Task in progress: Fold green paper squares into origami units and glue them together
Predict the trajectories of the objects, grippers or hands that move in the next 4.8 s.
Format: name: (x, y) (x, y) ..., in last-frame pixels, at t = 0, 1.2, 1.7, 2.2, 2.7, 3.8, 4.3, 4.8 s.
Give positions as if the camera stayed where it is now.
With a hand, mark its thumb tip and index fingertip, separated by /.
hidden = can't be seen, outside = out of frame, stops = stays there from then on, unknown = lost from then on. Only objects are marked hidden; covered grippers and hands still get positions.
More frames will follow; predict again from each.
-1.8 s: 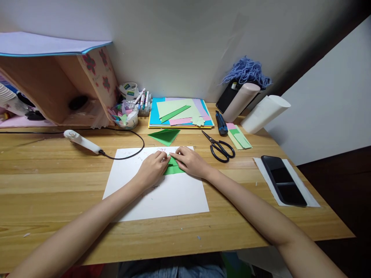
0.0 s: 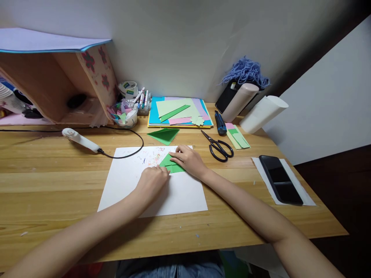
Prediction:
folded green origami paper: (170, 164) (171, 165) (172, 156) (170, 157) (169, 157) (170, 157) (169, 157) (173, 157)
left hand: (165, 172)/(160, 177) (167, 164)/(164, 158) (164, 163)/(167, 163) (167, 161)/(163, 164) (167, 160)/(160, 163) (166, 159)/(159, 162) (166, 160)/(163, 158) (171, 165)/(173, 156)
right hand: (172, 159)/(169, 155) (173, 162)/(171, 152) (179, 161)/(175, 163) (175, 157)/(176, 159) (175, 157)/(178, 158) (175, 158)/(179, 159) (176, 163)/(176, 167) (180, 161)/(177, 161)

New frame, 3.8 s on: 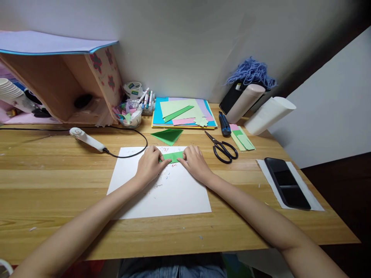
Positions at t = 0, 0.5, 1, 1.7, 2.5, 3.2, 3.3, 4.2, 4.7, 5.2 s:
folded green origami paper: (173, 158) (173, 157) (177, 157) (174, 163) (175, 168) (175, 169) (175, 169) (177, 169) (177, 165) (176, 165)
left hand: (170, 159)/(162, 162) (170, 160)/(167, 158) (175, 165)/(176, 157) (171, 157)/(174, 163) (174, 162)/(176, 166) (175, 162)/(176, 166) (175, 162)/(176, 166) (176, 162)/(177, 165) (173, 160)/(177, 157) (173, 159)/(172, 163)
right hand: (178, 159)/(182, 159) (180, 164)/(180, 167) (184, 162)/(181, 162) (180, 157)/(176, 156) (181, 162)/(179, 163) (179, 161)/(180, 164) (180, 161)/(180, 164) (178, 160)/(181, 165) (181, 155)/(182, 160) (177, 160)/(178, 161)

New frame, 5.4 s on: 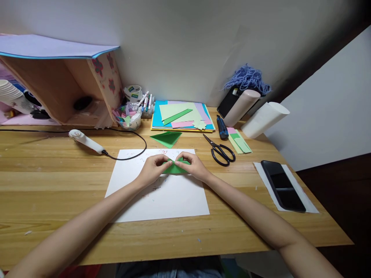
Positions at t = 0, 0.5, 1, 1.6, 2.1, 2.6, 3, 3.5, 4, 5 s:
right hand: (176, 163)/(177, 164) (176, 162)/(177, 164) (176, 163)/(176, 164) (177, 159)/(178, 159) (180, 156)/(179, 161) (178, 166)/(177, 166) stops

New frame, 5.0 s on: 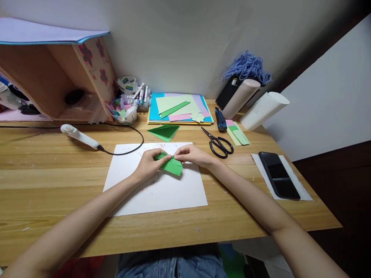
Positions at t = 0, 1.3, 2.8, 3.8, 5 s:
left hand: (171, 155)/(169, 159) (171, 155)/(168, 160) (168, 157)/(165, 162) (166, 167)/(166, 168) (172, 162)/(168, 166)
right hand: (176, 159)/(175, 161) (173, 155)/(176, 158) (171, 159)/(173, 160) (171, 167)/(171, 166) (172, 160)/(174, 161)

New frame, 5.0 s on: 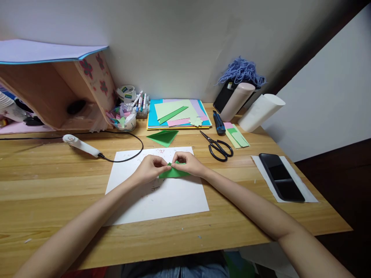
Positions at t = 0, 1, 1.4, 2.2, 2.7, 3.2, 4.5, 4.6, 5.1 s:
folded green origami paper: (172, 172) (170, 164) (172, 172) (170, 170) (169, 170) (167, 161) (168, 162) stops
left hand: (171, 168)/(168, 172) (170, 159)/(168, 160) (174, 163)/(172, 167) (170, 158)/(172, 160) (171, 160)/(170, 161) (169, 160)/(165, 154) (170, 162)/(167, 155) stops
right hand: (172, 165)/(173, 166) (173, 157)/(176, 158) (173, 159)/(173, 159) (178, 163)/(167, 158) (172, 159)/(174, 161) (174, 155)/(175, 158) (172, 160)/(175, 164) (173, 163)/(176, 166) (172, 162)/(177, 167)

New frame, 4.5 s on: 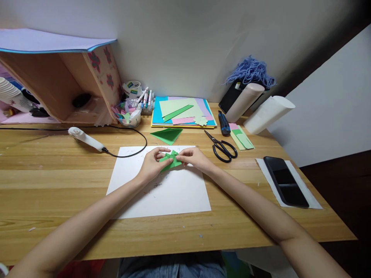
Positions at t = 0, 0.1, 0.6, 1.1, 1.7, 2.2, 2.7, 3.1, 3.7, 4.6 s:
folded green origami paper: (172, 160) (171, 160) (172, 162) (172, 164) (171, 163) (170, 160) (174, 164) (170, 150) (175, 154) (175, 159)
left hand: (174, 159)/(171, 152) (174, 159)/(171, 152) (173, 162)/(172, 152) (175, 162)/(174, 152) (174, 160)/(171, 151) (172, 157)/(172, 147) (174, 157)/(170, 159) (168, 152)/(162, 156) (177, 157)/(176, 158) (175, 157)/(176, 157)
right hand: (176, 158)/(178, 162) (177, 161)/(179, 164) (176, 160)/(180, 166) (177, 156)/(183, 165) (175, 160)/(182, 170) (176, 157)/(181, 165) (175, 159)/(175, 159) (177, 153)/(180, 154) (180, 150)/(178, 148) (182, 157)/(174, 153)

